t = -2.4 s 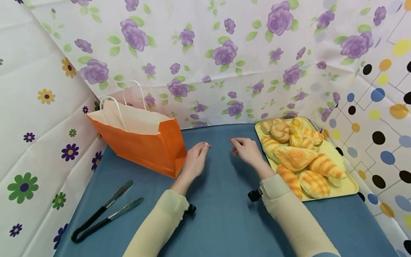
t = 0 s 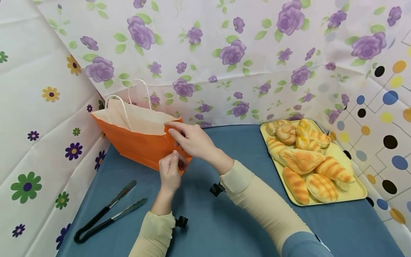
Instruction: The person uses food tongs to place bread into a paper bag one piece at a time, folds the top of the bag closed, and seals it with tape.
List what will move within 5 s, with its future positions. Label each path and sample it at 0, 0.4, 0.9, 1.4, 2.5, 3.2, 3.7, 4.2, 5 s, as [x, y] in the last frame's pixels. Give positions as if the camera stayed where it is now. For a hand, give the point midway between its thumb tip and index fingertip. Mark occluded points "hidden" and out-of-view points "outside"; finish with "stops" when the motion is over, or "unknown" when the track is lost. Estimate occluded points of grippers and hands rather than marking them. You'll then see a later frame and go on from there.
orange paper bag: [143, 141] [142, 141] [143, 140] [145, 140] [181, 147] [205, 142] [208, 142] stops
left hand: [180, 157] [173, 156] [171, 156] [167, 155] [149, 146] [155, 125] [163, 119] [171, 122] [172, 121]
right hand: [165, 128] [162, 129] [168, 132] [179, 134] [221, 128] [245, 124] [246, 122] [249, 121] [245, 116]

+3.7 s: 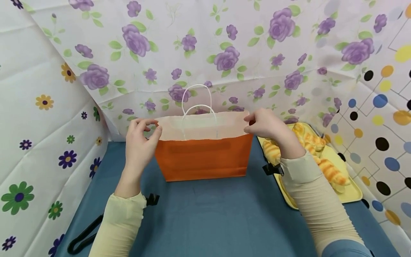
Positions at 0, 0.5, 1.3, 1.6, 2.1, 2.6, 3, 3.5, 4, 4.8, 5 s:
left hand: [158, 124] [167, 127] [167, 126] [168, 128] [163, 129] [154, 127] [143, 131] [120, 141] [112, 142] [97, 147] [95, 149]
right hand: [241, 126] [244, 125] [240, 120] [242, 118] [245, 117] [250, 123] [244, 142] [203, 180] [170, 199] [119, 209] [120, 210]

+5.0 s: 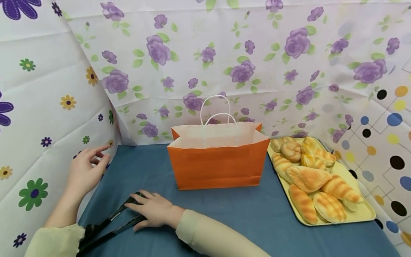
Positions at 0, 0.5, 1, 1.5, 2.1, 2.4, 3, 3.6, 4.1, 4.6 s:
black-handled metal tongs: [111, 227] [121, 225] [156, 208] [166, 207] [178, 211] [192, 213] [213, 213] [226, 210] [229, 209] [237, 208]
left hand: [110, 151] [111, 152] [118, 152] [120, 153] [122, 154] [126, 154] [131, 152] [144, 147] [161, 138] [173, 132]
right hand: [128, 215] [128, 215] [154, 200] [147, 213] [140, 225] [151, 225] [181, 227] [207, 207] [210, 209] [220, 209]

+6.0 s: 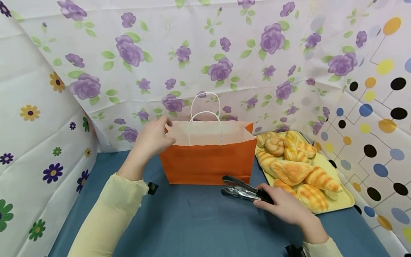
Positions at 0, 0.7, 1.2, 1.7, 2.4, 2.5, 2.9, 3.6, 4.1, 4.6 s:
black-handled metal tongs: [254, 194] [272, 186] [281, 178] [290, 174] [292, 163] [292, 165] [299, 164] [301, 168] [305, 166] [309, 170]
left hand: [172, 132] [162, 139] [160, 143] [166, 142] [158, 140] [159, 140] [158, 141] [159, 142] [165, 143] [165, 140]
right hand: [250, 194] [268, 186] [276, 180] [284, 175] [287, 165] [288, 166] [293, 163] [294, 169] [299, 166] [301, 169]

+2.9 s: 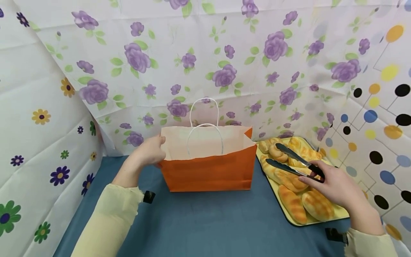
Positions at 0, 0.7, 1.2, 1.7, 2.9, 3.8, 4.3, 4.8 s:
black-handled metal tongs: [303, 169] [306, 174] [310, 172] [314, 175] [332, 176] [330, 180] [331, 181] [328, 178]
left hand: [163, 145] [163, 146] [170, 147] [169, 144] stops
right hand: [298, 169] [299, 174] [303, 172] [306, 175] [323, 177] [322, 182] [326, 183] [322, 179]

